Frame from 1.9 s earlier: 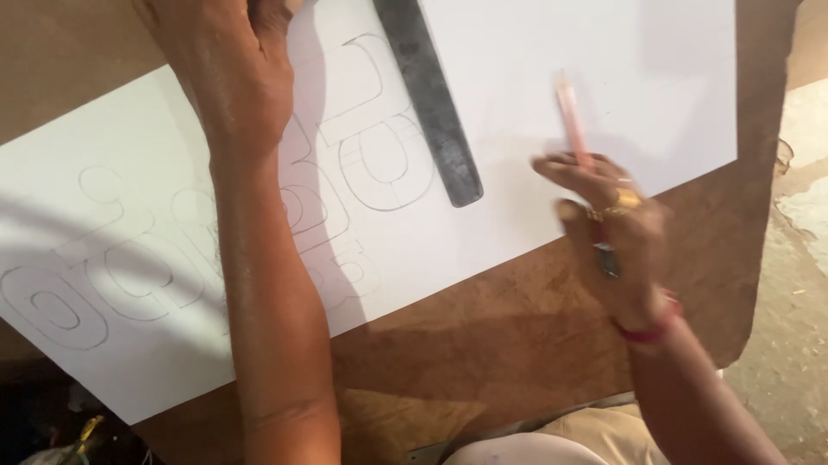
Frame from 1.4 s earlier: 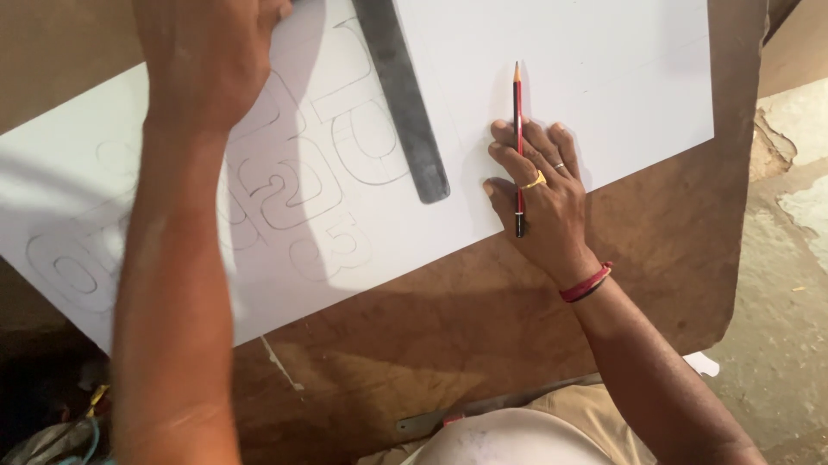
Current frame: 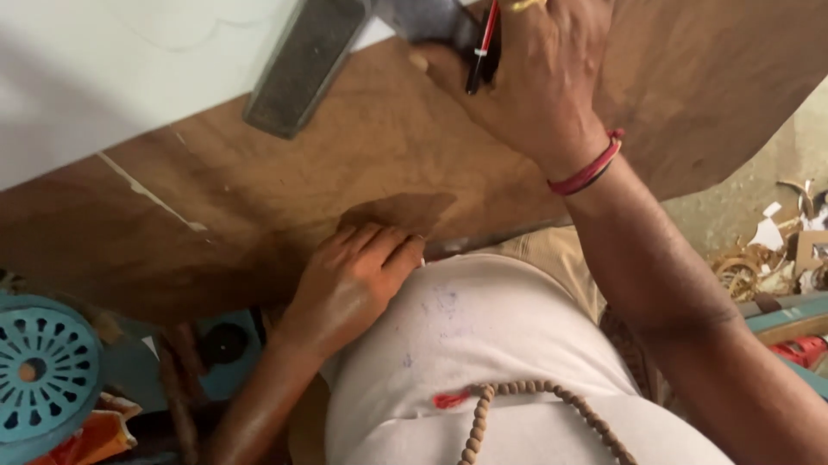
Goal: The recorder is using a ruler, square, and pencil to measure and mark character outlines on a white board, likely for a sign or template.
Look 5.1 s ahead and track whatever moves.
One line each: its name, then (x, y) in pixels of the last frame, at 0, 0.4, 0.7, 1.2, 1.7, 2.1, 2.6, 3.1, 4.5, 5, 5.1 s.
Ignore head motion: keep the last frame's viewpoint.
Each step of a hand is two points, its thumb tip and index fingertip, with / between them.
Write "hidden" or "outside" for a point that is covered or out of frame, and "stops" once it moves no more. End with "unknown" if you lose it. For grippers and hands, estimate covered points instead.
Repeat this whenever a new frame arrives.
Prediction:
red and black pencil: (488, 32) (498, 42) (493, 33) (484, 4) (481, 5) (493, 26) (480, 86) (474, 131) outside outside outside
black metal try square: (369, 19) (320, 55) (318, 45) outside (398, 49) (404, 70) (397, 138) (391, 216) (416, 224) stops
steel ruler: (459, 243) (459, 243) (479, 248) (487, 282) (494, 307) (389, 267) (202, 139) (165, 131) (254, 0) outside outside
left hand: (409, 261)/(412, 245) (376, 276)/(395, 245) (386, 278)/(396, 250) (398, 282)/(403, 260) (388, 303)/(397, 291) (266, 297)/(270, 290) (228, 255)/(233, 252) (225, 224)/(225, 216) (215, 98)/(188, 40) (293, 18)/outside (290, 16)/outside
right hand: (424, 65)/outside (447, 45)/(488, 39) (444, 43)/(491, 37) (430, 31)/(490, 2) (429, 106)/outside (434, 120)/(467, 19) (428, 169)/(449, 84) (422, 211)/(447, 126) (450, 47)/outside (442, 51)/outside (443, 52)/outside

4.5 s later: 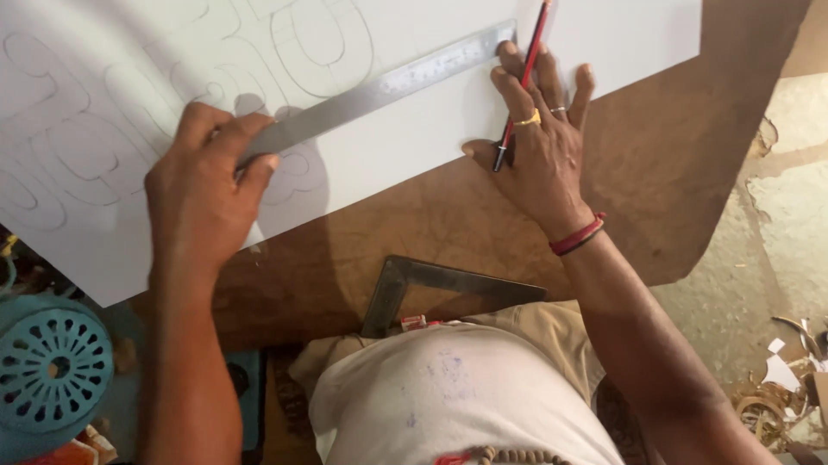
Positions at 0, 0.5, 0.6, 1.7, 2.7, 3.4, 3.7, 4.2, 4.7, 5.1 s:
red and black pencil: (524, 80) (527, 83) (529, 81) (548, 84) (590, 89) (583, 100) (608, 97) (601, 102) (669, 82) (674, 78)
steel ruler: (339, 111) (351, 105) (352, 106) (350, 99) (349, 115) (356, 117) (354, 120) (353, 121) stops
left hand: (276, 162)/(267, 120) (347, 113)/(359, 85) (345, 112)/(357, 85) (341, 111)/(354, 79) (350, 126)/(362, 89) (362, 128)/(369, 94) (362, 133)/(366, 100) (358, 138)/(363, 103) (353, 141)/(361, 106) (353, 145)/(358, 105)
right hand: (459, 142)/(497, 76) (453, 144)/(500, 73) (453, 145)/(501, 72) (465, 148)/(516, 84) (556, 135)/(577, 85) (574, 104)/(574, 79) (601, 103)/(604, 76) (594, 105)/(596, 80) (665, 88)/(661, 70) (669, 86)/(671, 62)

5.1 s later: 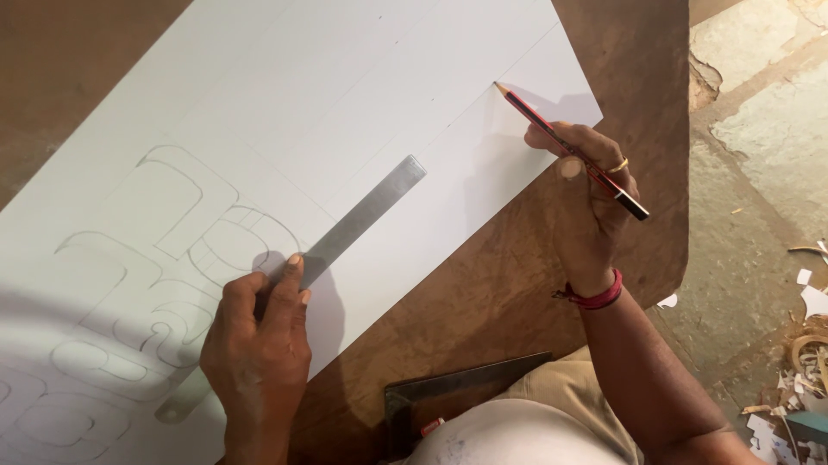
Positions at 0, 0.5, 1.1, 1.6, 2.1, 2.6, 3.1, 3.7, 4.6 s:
red and black pencil: (571, 150) (573, 149) (591, 152) (490, 210) (485, 210) (479, 211) (479, 209) (479, 209) (487, 206)
steel ruler: (292, 285) (292, 288) (294, 286) (291, 287) (291, 284) (356, 222) (369, 209) stops
left hand: (304, 298)/(293, 265) (304, 301)/(293, 268) (308, 298)/(296, 266) (307, 299)/(296, 265) (305, 295)/(294, 264) (363, 231)/(360, 200) (373, 222)/(368, 187) (375, 222)/(365, 188) (370, 206)/(373, 175)
right hand: (569, 160)/(562, 135) (574, 160)/(564, 137) (566, 176)/(573, 146) (451, 247)/(463, 210) (450, 245)/(459, 211) (448, 244)/(456, 210) (445, 246)/(453, 209) (445, 245)/(454, 209) (450, 240)/(460, 205)

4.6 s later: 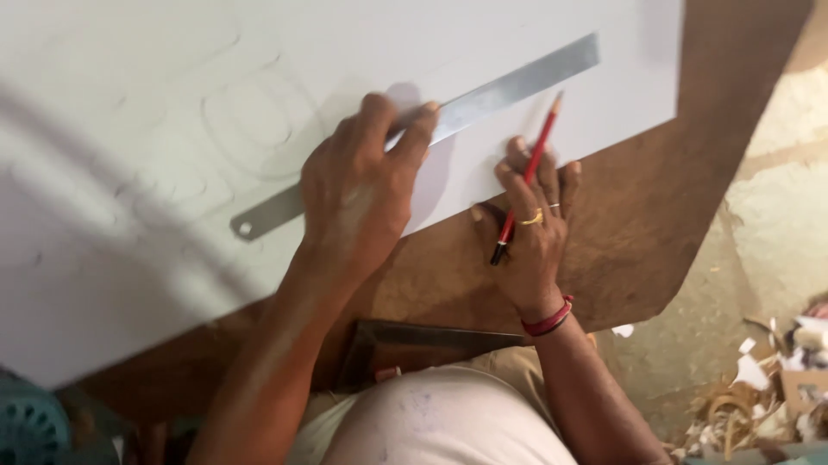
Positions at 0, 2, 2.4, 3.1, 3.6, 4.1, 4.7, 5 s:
red and black pencil: (528, 178) (524, 158) (501, 174) (650, 41) (626, 138) (530, 169) (529, 186) (529, 188)
steel ruler: (417, 137) (314, 230) (348, 217) (334, 236) (310, 227) (286, 186) (255, 146) (256, 140)
white board with letter outlines: (272, 116) (272, 116) (272, 116) (284, 149) (298, 150) stops
left hand: (414, 140)/(429, 106) (332, 213)/(323, 213) (341, 234)/(335, 214) (340, 246)/(335, 223) (321, 236)/(318, 210) (303, 195)/(303, 159) (274, 163)/(260, 135) (273, 156)/(257, 125)
right hand: (478, 203)/(501, 170) (534, 157)/(537, 146) (470, 168)/(491, 125) (636, 18)/(666, 6) (569, 158)/(599, 127) (477, 203)/(501, 165) (468, 221)/(500, 182) (469, 224)/(501, 185)

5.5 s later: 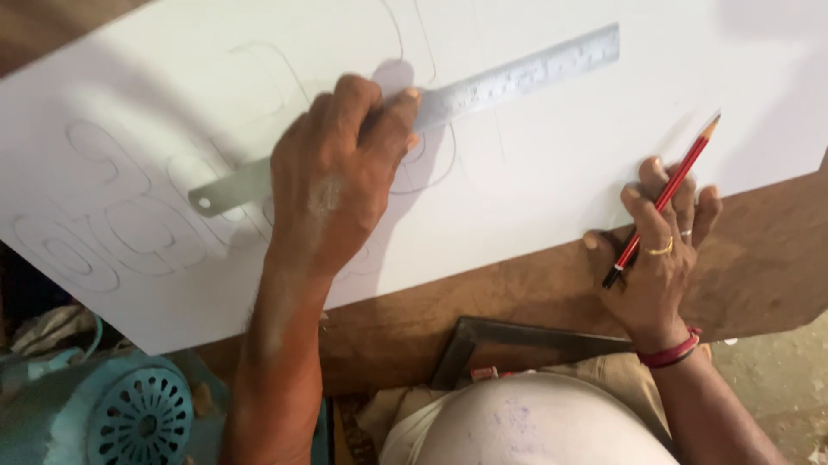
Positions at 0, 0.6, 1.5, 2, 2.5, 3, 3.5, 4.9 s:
red and black pencil: (662, 200) (707, 184) (710, 158) (708, 172) (706, 179) (710, 179) (701, 189) (706, 80)
steel ruler: (404, 119) (406, 127) (405, 122) (402, 137) stops
left hand: (419, 131)/(414, 95) (414, 142)/(413, 104) (420, 139)/(416, 99) (413, 145)/(411, 110) (413, 150)/(410, 113) (416, 149)/(413, 115) stops
right hand: (586, 229)/(626, 192) (682, 225)/(696, 159) (708, 182)/(723, 132) (695, 189)/(711, 150) (692, 195)/(701, 155) (688, 207)/(699, 159) (695, 215)/(684, 165) (808, 165)/(673, 30)

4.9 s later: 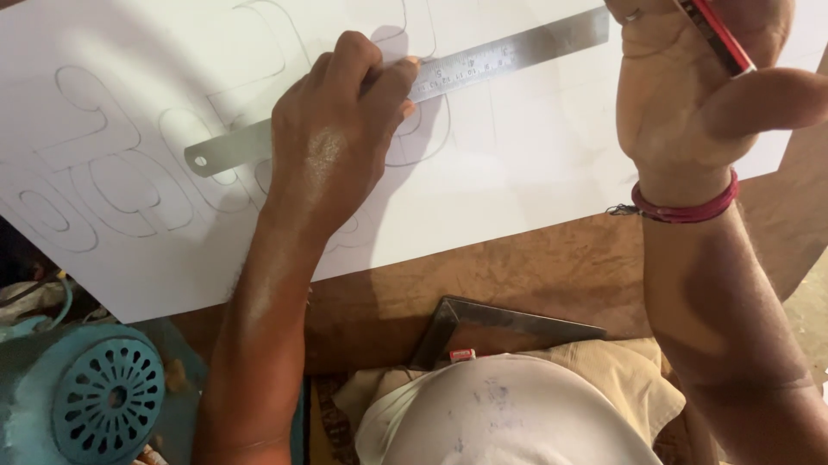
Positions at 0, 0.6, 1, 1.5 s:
red and black pencil: (709, 28) (699, 36) (693, 60) (650, 86)
right hand: (804, 116)/outside (777, 130)/outside (640, 113)/(658, 26) (581, 89)/(627, 50)

